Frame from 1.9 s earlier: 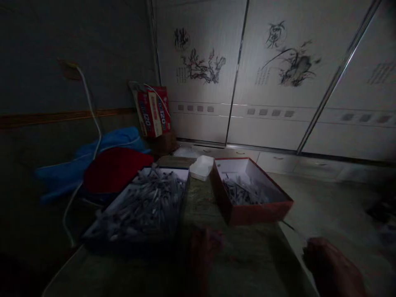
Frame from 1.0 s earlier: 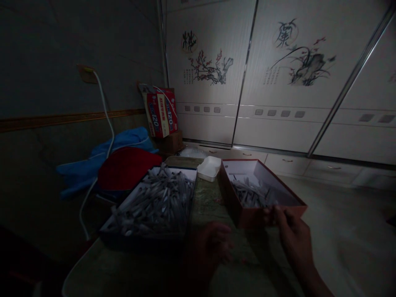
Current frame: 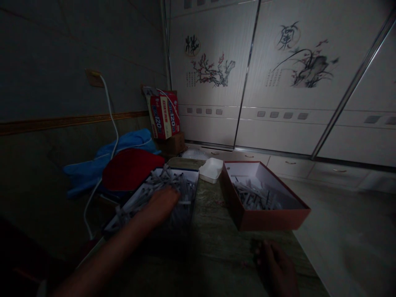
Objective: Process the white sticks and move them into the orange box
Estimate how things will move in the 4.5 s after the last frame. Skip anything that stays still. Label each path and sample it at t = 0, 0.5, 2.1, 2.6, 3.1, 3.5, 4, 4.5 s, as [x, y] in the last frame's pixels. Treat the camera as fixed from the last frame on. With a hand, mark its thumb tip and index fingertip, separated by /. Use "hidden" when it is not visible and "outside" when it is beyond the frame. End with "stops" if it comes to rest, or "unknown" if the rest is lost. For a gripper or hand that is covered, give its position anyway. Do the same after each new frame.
white wrapped stick: hidden [242, 253] [228, 244] stops
left hand: [174, 202]/[182, 205] [237, 266]/[237, 269] [222, 229]/[225, 233] [221, 233]/[219, 233] stops
right hand: [261, 242]/[257, 250] [252, 244]/[248, 259] [252, 257]/[249, 269] [243, 261]/[237, 267] [247, 260]/[238, 262] [245, 269]/[236, 261] [244, 263]/[236, 268] [244, 262]/[236, 259]

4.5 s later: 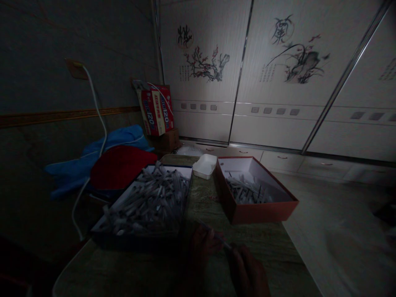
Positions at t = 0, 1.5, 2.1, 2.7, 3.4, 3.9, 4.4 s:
white wrapped stick: [220, 240] [219, 239] [220, 240] [222, 239] [215, 238] [223, 249] hidden
left hand: [214, 228]/[211, 230] [213, 228]/[209, 228] [212, 227]/[208, 228] [209, 225]/[206, 226] [209, 225]/[207, 226] [220, 234]/[219, 234] [218, 232]/[222, 237]
right hand: [234, 255]/[228, 252] [235, 259]/[229, 250] [236, 253]/[231, 251] [247, 249]/[244, 251] [244, 254]/[244, 265] [247, 245]/[243, 255] unknown

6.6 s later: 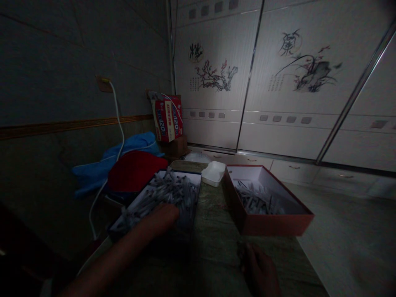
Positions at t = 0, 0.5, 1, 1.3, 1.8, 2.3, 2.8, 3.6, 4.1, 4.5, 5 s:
white wrapped stick: hidden hidden [177, 206] [216, 222] [225, 241] stops
left hand: [171, 220]/[175, 224] [175, 232]/[180, 235] [167, 210]/[174, 205] [218, 217]/[217, 216] [218, 232]/[215, 230] [222, 234]/[215, 231] stops
right hand: [246, 246]/[242, 259] [245, 246]/[241, 259] [245, 245]/[241, 258] [250, 246]/[242, 258] [244, 252]/[242, 265] [243, 255]/[240, 254] stops

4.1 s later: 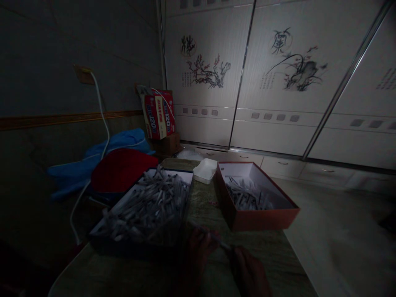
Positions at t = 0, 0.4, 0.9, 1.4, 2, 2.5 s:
right hand: [234, 254]/[229, 255] [235, 253]/[229, 258] [232, 254]/[230, 256] [235, 252]/[232, 252] [246, 246]/[240, 247] unknown

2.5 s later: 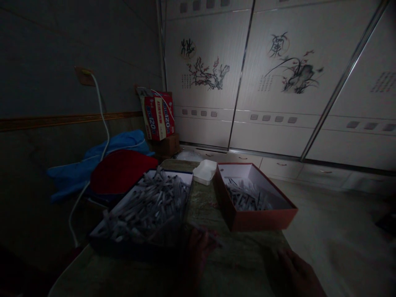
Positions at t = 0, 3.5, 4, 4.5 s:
white wrapped stick: [209, 235] hidden [267, 193] hidden

